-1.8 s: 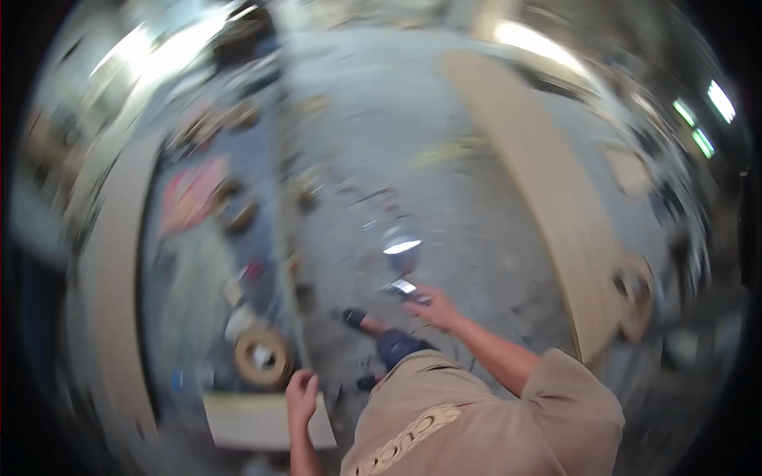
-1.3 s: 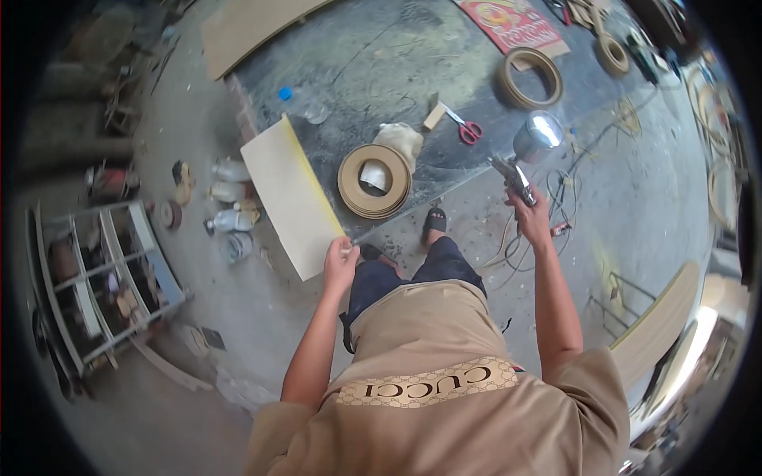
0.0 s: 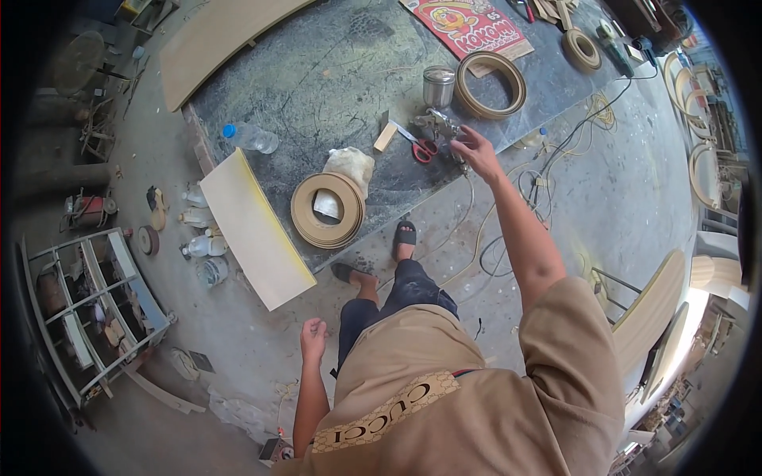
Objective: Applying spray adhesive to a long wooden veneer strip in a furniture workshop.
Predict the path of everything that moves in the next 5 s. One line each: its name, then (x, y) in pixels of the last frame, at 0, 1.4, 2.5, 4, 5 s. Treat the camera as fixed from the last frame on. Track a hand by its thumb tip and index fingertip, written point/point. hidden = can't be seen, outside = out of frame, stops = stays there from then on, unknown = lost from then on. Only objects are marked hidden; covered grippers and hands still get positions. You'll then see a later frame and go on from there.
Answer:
large coil of wood veneer strip: (491, 84) (444, 209) (373, 228) (361, 273) (393, 258)
left hand: (324, 322)/(320, 320) (434, 233)/(421, 172) (305, 316)/(287, 298) (303, 322)/(298, 295) (340, 325)/(315, 293)
right hand: (452, 143)/(458, 126) (498, 227)/(478, 229) (329, 294)/(316, 261) (348, 324)/(334, 275) (366, 335)/(343, 278)

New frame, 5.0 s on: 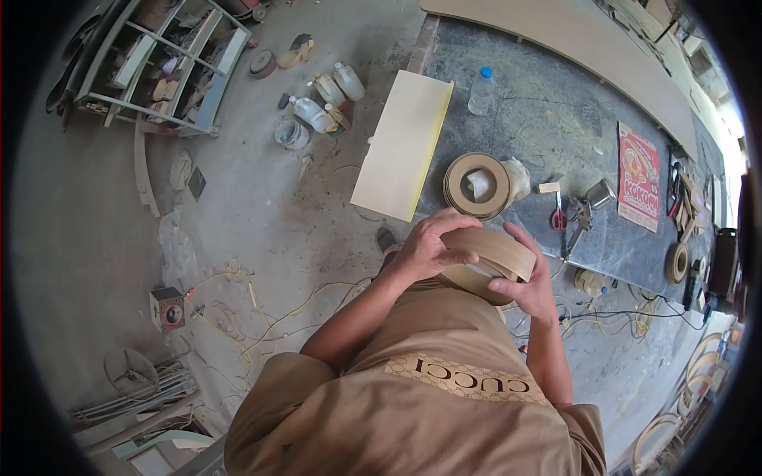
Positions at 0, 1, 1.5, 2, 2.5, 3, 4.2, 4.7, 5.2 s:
metal spray gun with cup: (585, 209) (585, 209) (585, 209) (585, 209) (585, 209) (585, 209) (565, 432) outside (597, 475)
large coil of wood veneer strip: (486, 261) (457, 230) (482, 272) (495, 289) (514, 276) (474, 229) (643, 286) (657, 397) (660, 413)
left hand: (481, 260)/(477, 222) (468, 227)/(475, 231) (487, 282)/(481, 288) (483, 306)/(487, 278) (482, 290)/(486, 266) (447, 233)/(443, 203) (637, 271)/(655, 245) (654, 395)/(665, 382) (660, 414)/(664, 405)
right hand: (489, 284)/(504, 233) (474, 278)/(487, 242) (479, 303)/(488, 252) (498, 317)/(516, 292) (538, 282)/(541, 267) (560, 257)/(556, 245) (546, 412)/(554, 420) (536, 473)/(534, 471) (588, 469)/(585, 473)

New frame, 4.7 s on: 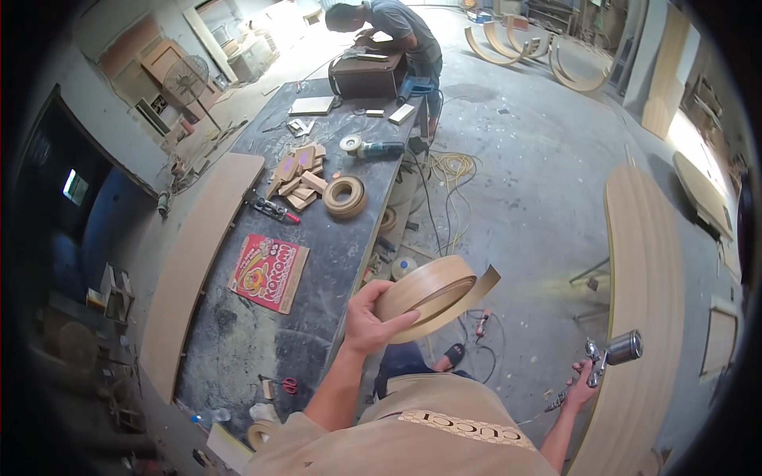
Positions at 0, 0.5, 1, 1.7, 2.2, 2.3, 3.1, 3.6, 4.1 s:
metal spray gun with cup: (601, 357) (617, 236) (609, 138) (549, 67) (524, 59) (520, 59) stops
large coil of wood veneer strip: (426, 297) (511, 180) (541, 88) (525, 73) (499, 55) (494, 54) stops
left hand: (415, 316)/(401, 292) (512, 182)/(500, 175) (544, 93)/(536, 89) (531, 76)/(520, 77) (503, 57)/(494, 57) (498, 56)/(490, 57) (493, 58)/(486, 60) unknown
right hand: (589, 363)/(590, 358) (606, 255)/(614, 249) (606, 156)/(608, 157) (551, 78)/(550, 78) (529, 70)/(529, 71) (526, 70)/(527, 71) stops

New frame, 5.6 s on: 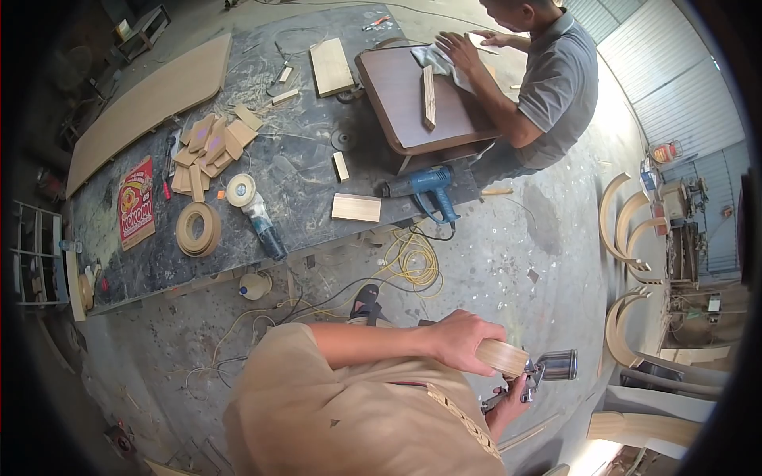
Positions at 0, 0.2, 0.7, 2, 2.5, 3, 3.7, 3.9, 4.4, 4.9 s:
metal spray gun with cup: (533, 370) (532, 370) (530, 373) (523, 377) (522, 376) (522, 377) (520, 378) (520, 378) (521, 377) (526, 410)
large coil of wood veneer strip: (500, 356) (499, 357) (498, 358) (495, 363) (496, 364) (495, 365) (494, 365) (494, 364) (495, 363) (511, 375)
left hand: (489, 371)/(497, 346) (488, 371)/(496, 346) (488, 373)/(496, 347) (485, 377)/(492, 352) (485, 379)/(493, 352) (483, 380)/(491, 354) (483, 381)/(490, 354) (482, 379)/(490, 353) (482, 377)/(490, 350) (500, 388)/(508, 364)
right hand: (525, 375)/(522, 370) (523, 376)/(521, 371) (519, 379)/(519, 373) (513, 380)/(513, 376) (510, 381)/(516, 375) (510, 381)/(515, 375) (511, 381)/(514, 375) (510, 381)/(512, 376) (510, 383)/(517, 376) (517, 410)/(520, 406)

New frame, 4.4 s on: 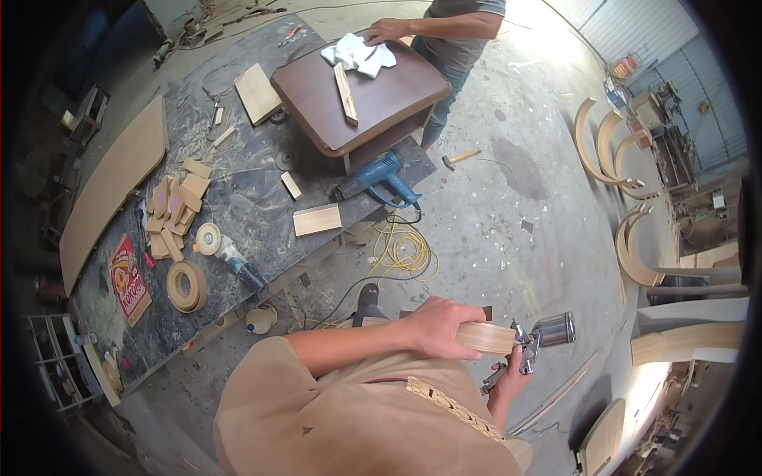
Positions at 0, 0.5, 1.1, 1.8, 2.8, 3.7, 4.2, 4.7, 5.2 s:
metal spray gun with cup: (530, 339) (549, 368) (573, 412) (579, 411) (566, 354) (545, 340) (531, 340) (542, 335) (542, 335)
large coil of wood veneer strip: (486, 338) (510, 344) (579, 379) (611, 320) (571, 291) (561, 294) (561, 292) (559, 293) (571, 294)
left hand: (476, 355)/(478, 326) (501, 360)/(505, 333) (571, 390)/(575, 369) (612, 318)/(614, 305) (569, 289)/(574, 283) (560, 286)/(565, 283) (564, 280)/(567, 279) (559, 280)/(565, 279) (567, 286)/(573, 277)
right hand: (519, 348)/(527, 339) (538, 372)/(540, 366) (563, 409)/(559, 406) (570, 409)/(566, 408) (559, 356)/(559, 356) (538, 340)/(539, 341) (525, 339)/(525, 341) (538, 343)/(542, 346) (578, 298)/(579, 297)

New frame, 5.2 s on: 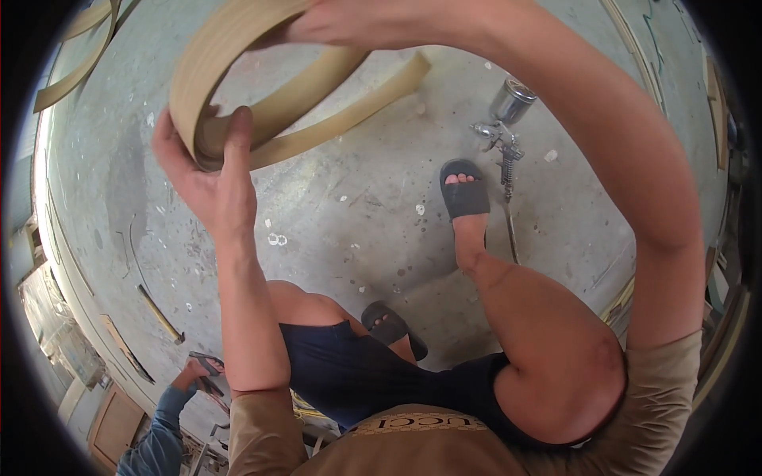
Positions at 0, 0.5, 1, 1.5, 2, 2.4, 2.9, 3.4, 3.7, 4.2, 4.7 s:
metal spray gun with cup: (500, 129) (500, 129) (501, 125) (504, 130) (520, 130) (526, 126) (519, 139) (544, 134) (550, 133) (525, 149) (544, 138)
large coil of wood veneer strip: (268, 74) (206, 138) (193, 126) (251, 67) (285, 66) (294, 74) (296, 74) (300, 80) (301, 79) (296, 77) (288, 72)
left hand: (237, 118)/(178, 105) (162, 162)/(127, 148) (121, 188)/(82, 158) (168, 39)/outside (239, 22)/outside (240, 31)/outside (242, 33)/outside (240, 37)/outside (238, 39)/outside (231, 40)/(206, 0) (230, 38)/outside
right hand: (281, 16)/(275, 5) (414, 16)/outside (505, 175)/(516, 155) (494, 152)/(493, 149) (510, 164)/(513, 129) (515, 158)/(519, 125) (512, 173)/(514, 141) (533, 167)/(538, 136) (537, 166)/(544, 135) (520, 187)/(523, 151) (532, 175)/(539, 141)

